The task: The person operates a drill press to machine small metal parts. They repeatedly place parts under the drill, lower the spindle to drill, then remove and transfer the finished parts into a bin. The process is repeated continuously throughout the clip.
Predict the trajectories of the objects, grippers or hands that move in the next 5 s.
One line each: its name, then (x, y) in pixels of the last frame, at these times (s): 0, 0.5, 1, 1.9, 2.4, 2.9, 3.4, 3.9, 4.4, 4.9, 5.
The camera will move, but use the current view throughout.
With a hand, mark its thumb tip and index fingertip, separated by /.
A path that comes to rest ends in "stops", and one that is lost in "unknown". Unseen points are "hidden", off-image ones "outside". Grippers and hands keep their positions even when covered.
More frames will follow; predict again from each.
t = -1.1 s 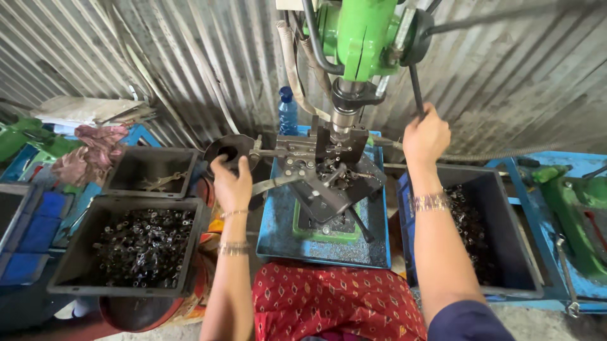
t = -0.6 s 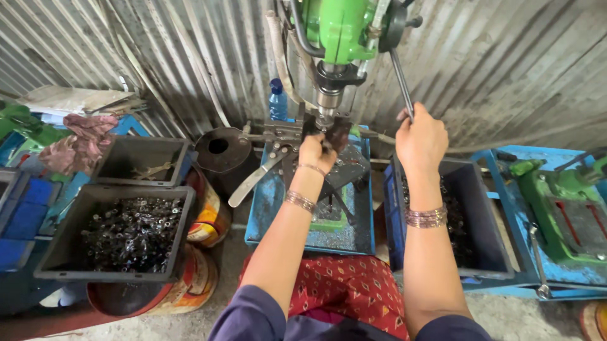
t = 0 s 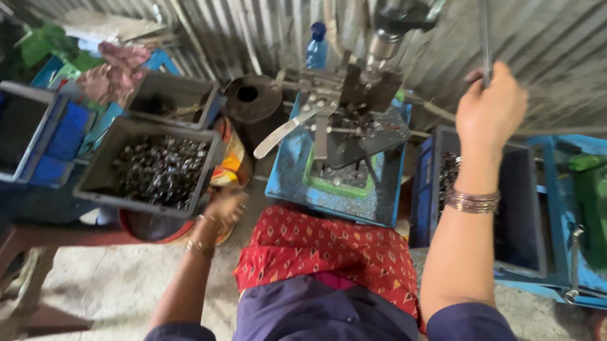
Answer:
drill press feed handle: (486, 38) (486, 39) (476, 27) stops
metal toggle clamp lever: (281, 134) (281, 134) (281, 134) (281, 134) (281, 134) (285, 114) (292, 92) stops
small metal part: hidden hidden (357, 129) (357, 98) (360, 92) (365, 90) stops
left hand: (250, 190)/(244, 183) (306, 175)/(307, 167) (369, 151)/(368, 135) (360, 89)/(354, 86) (362, 88)/(369, 89) (289, 99)/(271, 77) (304, 90)/(306, 61) stops
right hand: (483, 83)/(476, 78) (483, 83)/(476, 77) (473, 79)/(468, 77) (469, 80)/(464, 79) (470, 81)/(466, 80) (471, 82)/(466, 80) (466, 69)/(462, 65) (469, 52)/(468, 47) (469, 51)/(469, 48) stops

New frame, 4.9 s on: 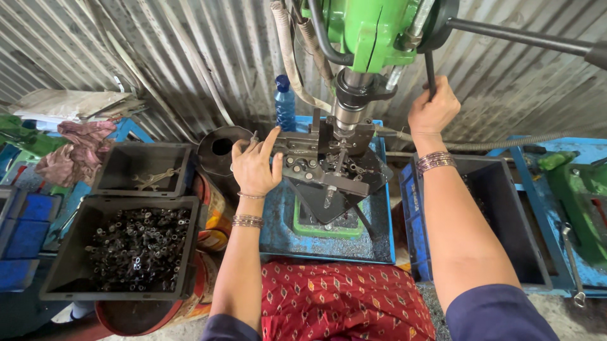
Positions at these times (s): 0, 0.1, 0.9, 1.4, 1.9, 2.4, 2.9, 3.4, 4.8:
drill press feed handle: (430, 71) (430, 71) (431, 70) (433, 69) (432, 66) (432, 54) (426, 73) (435, 77) (433, 77)
metal toggle clamp lever: (268, 152) (268, 151) (268, 151) (268, 151) (269, 151) (269, 150) (269, 180) (265, 200) (265, 200)
left hand: (281, 151)/(278, 126) (281, 151)/(277, 126) (278, 151)/(277, 127) (277, 151)/(277, 127) (279, 150)/(278, 126) (279, 148)/(278, 123) (272, 163)/(244, 147) (325, 127)/(351, 119) (367, 153)/(364, 145)
right hand: (432, 86)/(429, 86) (433, 86)/(429, 86) (434, 82)/(430, 84) (434, 81)/(431, 81) (435, 76)/(431, 75) (434, 49)/(428, 50) (429, 111)/(430, 104) (446, 119)/(443, 113) (443, 124)/(440, 120)

